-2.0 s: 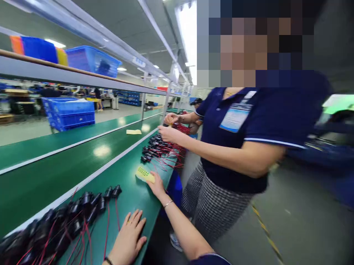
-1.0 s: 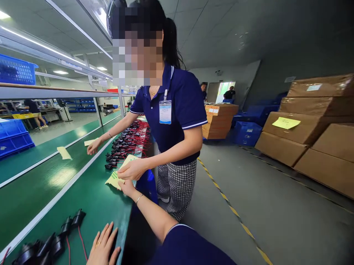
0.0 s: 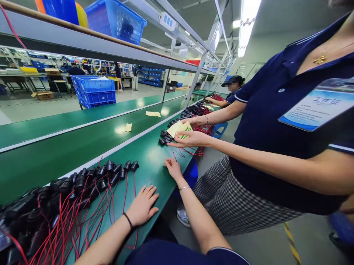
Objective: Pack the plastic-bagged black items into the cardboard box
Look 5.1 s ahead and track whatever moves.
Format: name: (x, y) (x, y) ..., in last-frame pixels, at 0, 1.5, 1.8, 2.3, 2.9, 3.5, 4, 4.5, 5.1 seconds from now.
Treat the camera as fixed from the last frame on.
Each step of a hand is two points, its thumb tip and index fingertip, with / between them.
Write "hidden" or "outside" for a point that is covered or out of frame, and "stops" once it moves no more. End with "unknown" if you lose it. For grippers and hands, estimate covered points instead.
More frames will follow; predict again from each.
pile of black pumps with red wires: (64, 199) (64, 199) (64, 199) (64, 199) (42, 217) (41, 215) (40, 210) (44, 207) (48, 208)
left hand: (157, 210)/(159, 196) (152, 206)/(154, 195) (155, 208)/(157, 197) (138, 203)/(139, 187) outside outside outside outside (36, 189)/(36, 184)

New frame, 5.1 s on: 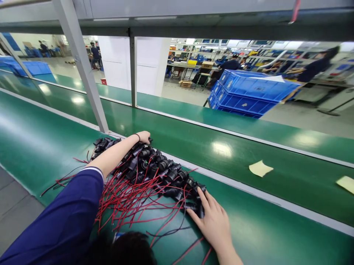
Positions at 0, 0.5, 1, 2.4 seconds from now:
small black pump with red wire: (149, 139) (152, 119) (180, 153) (207, 202)
left hand: (149, 144)/(150, 141) (151, 121)/(154, 113) (178, 154)/(183, 143) (212, 212)/(202, 170)
right hand: (190, 205)/(198, 188) (189, 204)/(198, 187) (204, 195)/(207, 177) (195, 207)/(209, 193)

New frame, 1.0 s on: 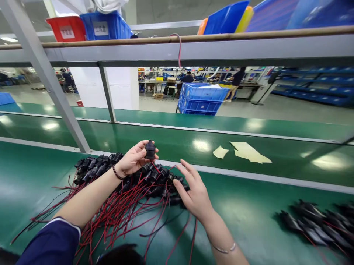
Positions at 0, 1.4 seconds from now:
small black pump with red wire: (150, 150) (171, 179)
left hand: (147, 151)/(152, 143) (172, 183)/(168, 159)
right hand: (176, 180)/(175, 165) (165, 187)/(166, 170)

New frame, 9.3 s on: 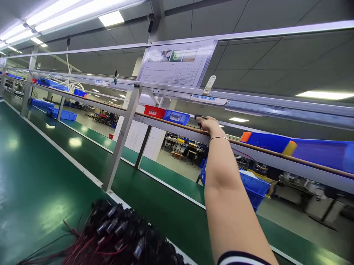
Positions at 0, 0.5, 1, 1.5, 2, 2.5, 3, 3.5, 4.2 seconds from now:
black pump with red wire: (201, 120) (255, 154) (248, 261) outside outside outside outside outside outside
black pump with red wire: (199, 122) (233, 153) (226, 227) outside outside outside outside outside outside
right hand: (197, 118)/(198, 123) (264, 150)/(242, 155) outside/(226, 241) outside outside outside outside outside outside

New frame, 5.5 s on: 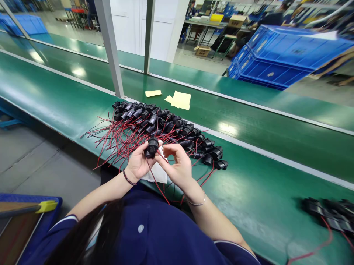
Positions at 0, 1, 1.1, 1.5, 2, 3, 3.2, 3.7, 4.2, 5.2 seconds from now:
black pump with red wire: hidden (150, 146) (149, 147) (149, 148) (149, 152) (160, 149) (162, 151) (163, 150) (166, 148) (170, 146)
black pump with red wire: hidden (143, 153) (142, 153) (139, 153) (139, 156) (151, 157) (150, 155) (151, 150) (157, 152) (159, 151)
right hand: (156, 156)/(161, 148) (158, 159)/(150, 161) (156, 159)/(149, 161) (157, 161)/(154, 159) (215, 151)/(219, 146) (158, 159)/(161, 147) (160, 159)/(164, 147) (161, 159)/(166, 148) (169, 154)/(167, 147) (177, 149)/(170, 147)

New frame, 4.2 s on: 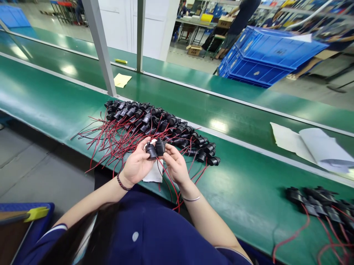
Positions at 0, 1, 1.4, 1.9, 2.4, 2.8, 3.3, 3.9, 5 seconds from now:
black pump with red wire: (160, 147) (164, 145) (165, 146) (165, 150) (164, 152) (158, 154) (155, 157) (146, 155) (138, 151)
black pump with red wire: (151, 151) (153, 151) (155, 152) (155, 155) (156, 160) (157, 165) (156, 170) (141, 163) (134, 161)
white paper booklet: (311, 146) (311, 146) (311, 146) (311, 146) (311, 146) (311, 146) (311, 146) (311, 146) (215, 103)
left hand: (151, 155)/(149, 139) (149, 147)/(155, 145) (155, 150)/(152, 145) (158, 161)/(155, 140) (158, 167)/(155, 144) (161, 171)/(157, 144) (166, 182)/(156, 146) (143, 155)/(143, 142) (140, 153)/(136, 139)
right hand: (163, 153)/(161, 145) (171, 147)/(165, 146) (172, 148)/(164, 146) (169, 155)/(166, 147) (166, 162)/(167, 146) (150, 172)/(164, 150) (146, 171)/(160, 148) (187, 138)/(190, 126) (196, 119)/(197, 116)

